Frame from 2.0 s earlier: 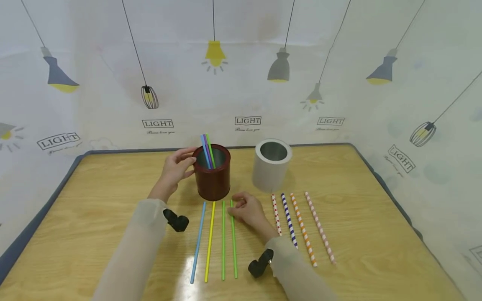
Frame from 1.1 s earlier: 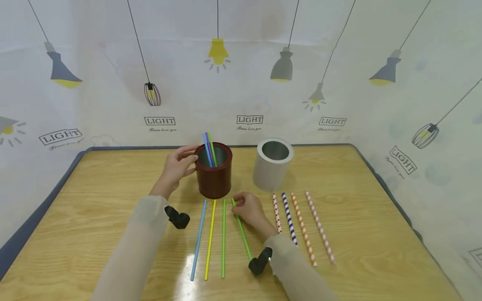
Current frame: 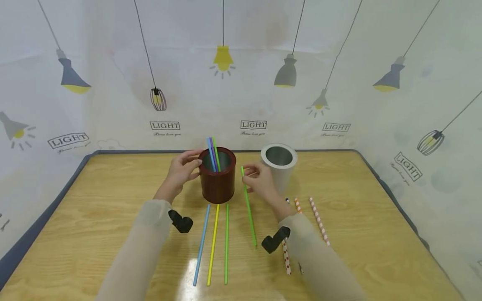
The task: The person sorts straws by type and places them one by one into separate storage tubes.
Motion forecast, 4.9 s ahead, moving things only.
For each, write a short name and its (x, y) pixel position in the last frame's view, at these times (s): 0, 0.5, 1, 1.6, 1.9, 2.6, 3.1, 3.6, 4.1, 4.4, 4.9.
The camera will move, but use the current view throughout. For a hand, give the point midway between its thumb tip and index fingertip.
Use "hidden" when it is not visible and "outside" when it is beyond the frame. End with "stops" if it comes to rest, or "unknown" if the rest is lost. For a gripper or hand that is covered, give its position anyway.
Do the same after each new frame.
green plastic straw: (249, 207) (245, 179) (236, 151) (230, 124) (227, 130) (226, 147) (222, 152) (220, 154) stops
right hand: (245, 172) (238, 144) (232, 120) (230, 94) (229, 101) (225, 129) (221, 138) (220, 142) (218, 140) (221, 140) (229, 149)

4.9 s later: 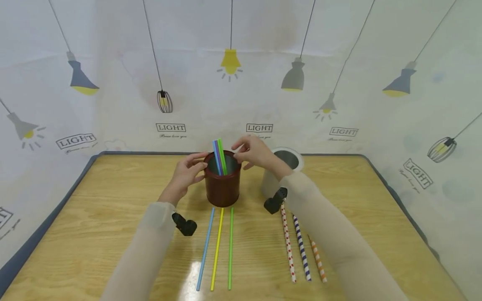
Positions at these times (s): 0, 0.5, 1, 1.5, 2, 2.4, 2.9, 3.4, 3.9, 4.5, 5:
green plastic straw: (230, 248) (230, 248) (230, 248) (230, 248) (230, 248) (230, 248) (230, 248) (230, 248) (232, 249) (240, 250) (246, 247)
right hand: (234, 153) (241, 169) (243, 178) (242, 198) (237, 205) (234, 207) stops

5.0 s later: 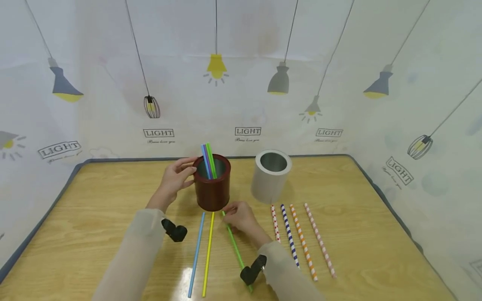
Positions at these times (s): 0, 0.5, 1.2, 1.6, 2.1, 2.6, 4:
green plastic straw: (236, 250) (238, 225) (231, 179) (225, 163) (222, 138) (220, 140) (215, 160)
right hand: (226, 212) (234, 184) (231, 144) (227, 129) (225, 105) (220, 109) (218, 142)

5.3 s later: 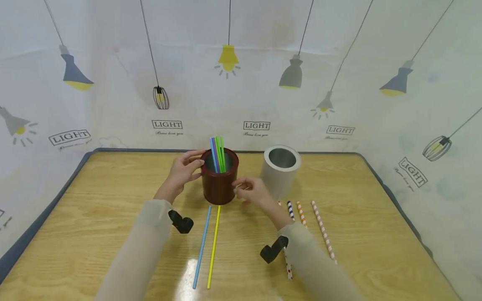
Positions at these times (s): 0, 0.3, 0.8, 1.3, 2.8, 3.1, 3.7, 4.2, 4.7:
yellow plastic straw: (214, 247) (214, 247) (214, 247) (214, 247) (231, 239) (233, 235) (238, 223) (240, 205) (241, 168)
right hand: (236, 186) (227, 200) (224, 205) (219, 208) (224, 208) (226, 205) (231, 190) (235, 169) (238, 134)

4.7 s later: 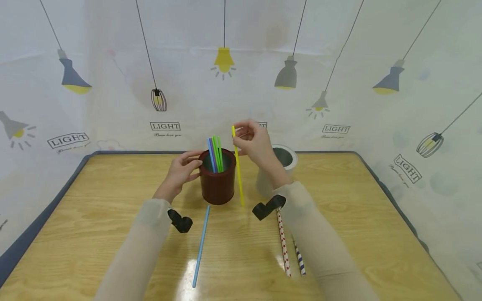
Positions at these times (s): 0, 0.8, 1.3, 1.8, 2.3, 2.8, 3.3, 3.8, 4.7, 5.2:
yellow plastic straw: (238, 166) (229, 124) (230, 142) (227, 150) (224, 153) stops
right hand: (234, 133) (232, 96) (231, 121) (228, 135) (225, 141) (224, 142) (229, 145) (232, 161) (225, 197) (217, 207)

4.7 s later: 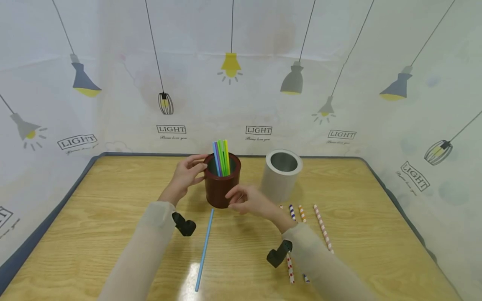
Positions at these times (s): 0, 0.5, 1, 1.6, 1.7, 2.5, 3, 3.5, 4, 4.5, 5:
light blue plastic straw: (205, 250) (205, 250) (205, 250) (205, 250) (205, 249) (220, 245) (225, 237) (233, 230) (244, 190) (239, 150) (232, 140)
right hand: (230, 200) (222, 210) (215, 208) (213, 211) (212, 211) (216, 211) (219, 205) (227, 190) (243, 152) (241, 117) (236, 113)

